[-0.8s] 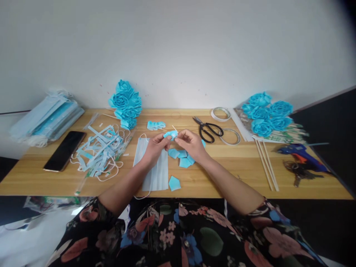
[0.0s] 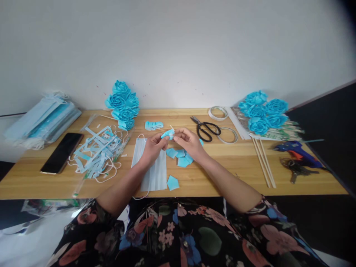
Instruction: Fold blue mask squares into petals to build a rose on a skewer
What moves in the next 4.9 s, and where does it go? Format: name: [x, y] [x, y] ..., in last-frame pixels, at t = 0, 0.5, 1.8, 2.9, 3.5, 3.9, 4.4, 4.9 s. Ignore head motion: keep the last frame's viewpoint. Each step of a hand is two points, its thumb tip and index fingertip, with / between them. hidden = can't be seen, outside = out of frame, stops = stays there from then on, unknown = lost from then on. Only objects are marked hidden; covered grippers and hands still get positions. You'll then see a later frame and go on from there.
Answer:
left hand: [170, 136]/[165, 145] [172, 137]/[167, 147] [169, 138]/[166, 137] [169, 137]/[167, 141] [171, 140]/[171, 141] [174, 141]/[172, 141] [173, 139]/[169, 143] [173, 139]/[169, 142]
right hand: [174, 137]/[174, 135] [174, 137]/[176, 140] [175, 136]/[176, 139] [173, 139]/[175, 142] [176, 136]/[176, 139] [176, 135]/[177, 138] [173, 138]/[174, 141] [173, 139]/[175, 143]

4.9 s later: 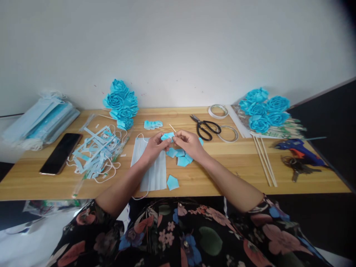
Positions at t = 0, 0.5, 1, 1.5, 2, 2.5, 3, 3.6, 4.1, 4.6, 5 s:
blue mask-fabric petal: [168, 136] [170, 136] [167, 137] [155, 131] [148, 127] [149, 127] [153, 129] [160, 132] [165, 137] [163, 139] [151, 131]
thin white tape roll: [228, 133] [228, 133] [228, 133] [228, 133] [228, 133] [228, 133] [228, 138] [232, 148] [197, 158] [175, 151] [166, 145]
left hand: [173, 139]/[169, 142] [171, 140]/[170, 143] [170, 138]/[167, 142] [159, 131]/[156, 135] [151, 127]/[147, 132] [152, 128]/[149, 132] [156, 130]/[153, 133] [164, 135]/[160, 138] [168, 139]/[166, 141] [167, 142]/[165, 140] [154, 131]/[152, 137]
right hand: [173, 138]/[174, 142] [174, 137]/[175, 140] [175, 136]/[175, 141] [193, 119]/[192, 124] [225, 102]/[215, 107] [207, 124]/[206, 119] [227, 140]/[227, 139] [240, 149]/[237, 146] [206, 158]/[203, 155] [183, 144]/[184, 147] [182, 144]/[173, 138]

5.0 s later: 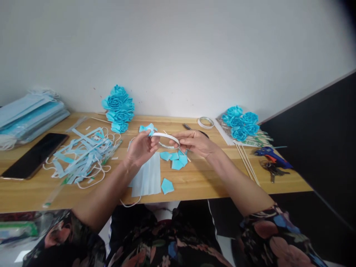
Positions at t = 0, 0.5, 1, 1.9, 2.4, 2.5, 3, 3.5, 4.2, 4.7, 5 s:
blue mask-fabric petal: [150, 129] [158, 133] [154, 130] [156, 131] [154, 130] [157, 132] [149, 118] [156, 110] [152, 110] [154, 119] [153, 117]
thin white tape roll: [165, 140] [167, 139] [164, 142] [164, 144] [163, 143] [163, 144] [159, 135] [157, 125] [153, 127] [154, 135] [154, 135]
left hand: [153, 129]/[150, 136] [163, 135]/[159, 138] [157, 128]/[151, 138] [162, 132]/[156, 138] [159, 130]/[153, 136] [161, 134]/[158, 136] [153, 119]/[144, 130] [159, 112]/[156, 115] [155, 112]/[153, 114] [155, 121]/[154, 121] [155, 121]/[153, 122]
right hand: [179, 142]/[171, 137] [174, 140]/[172, 139] [174, 144]/[169, 142] [170, 146]/[166, 143] [170, 147]/[166, 141] [168, 146]/[165, 142] [171, 139]/[166, 136] [160, 126]/[160, 122] [160, 128]/[159, 124] [158, 136]/[152, 136] [161, 138]/[153, 133]

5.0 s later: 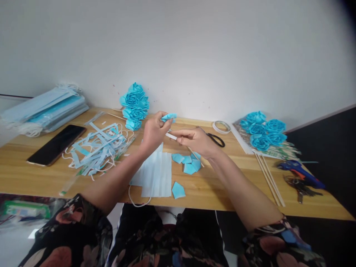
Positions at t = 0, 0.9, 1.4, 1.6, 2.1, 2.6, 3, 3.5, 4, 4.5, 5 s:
blue mask-fabric petal: [169, 117] [167, 116] [170, 120] [174, 124] [170, 119] [172, 120] [171, 120] [175, 126] [178, 127] [175, 125] [170, 120]
left hand: [171, 121]/[169, 122] [174, 120]/[168, 123] [175, 124]/[170, 126] [176, 126]/[173, 128] [177, 119]/[169, 123] [178, 122]/[172, 126] [174, 122]/[171, 124] [176, 129]/[174, 130] [177, 130]/[176, 128] [174, 128]/[174, 128] [172, 124]/[170, 126]
right hand: [176, 140]/[168, 134] [176, 139]/[172, 138] [177, 140]/[172, 136] [175, 139]/[171, 137] [177, 140]/[173, 138] [176, 141]/[172, 143] [178, 142]/[172, 142] [179, 140]/[174, 142] [181, 141]/[176, 143] [178, 141]/[174, 144] [186, 138]/[176, 130]

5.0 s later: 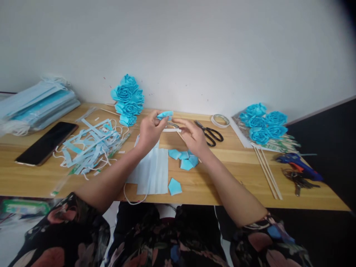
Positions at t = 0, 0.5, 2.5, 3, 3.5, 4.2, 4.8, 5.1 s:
blue mask-fabric petal: [165, 115] [160, 112] hidden hidden [155, 112] [167, 121] stops
thin white tape roll: [170, 129] [168, 127] hidden hidden [164, 123] [174, 136] [187, 135] [187, 135]
black scissors: [209, 133] [209, 133] [176, 133] [177, 132] [208, 132] [216, 140] stops
right hand: [182, 133]/[171, 125] [195, 118]/[183, 113] [173, 135]/[176, 122] [174, 134]/[174, 123] [208, 135]/[205, 124] [182, 141]/[181, 143] [208, 127]/[208, 133] [205, 127]/[204, 130]

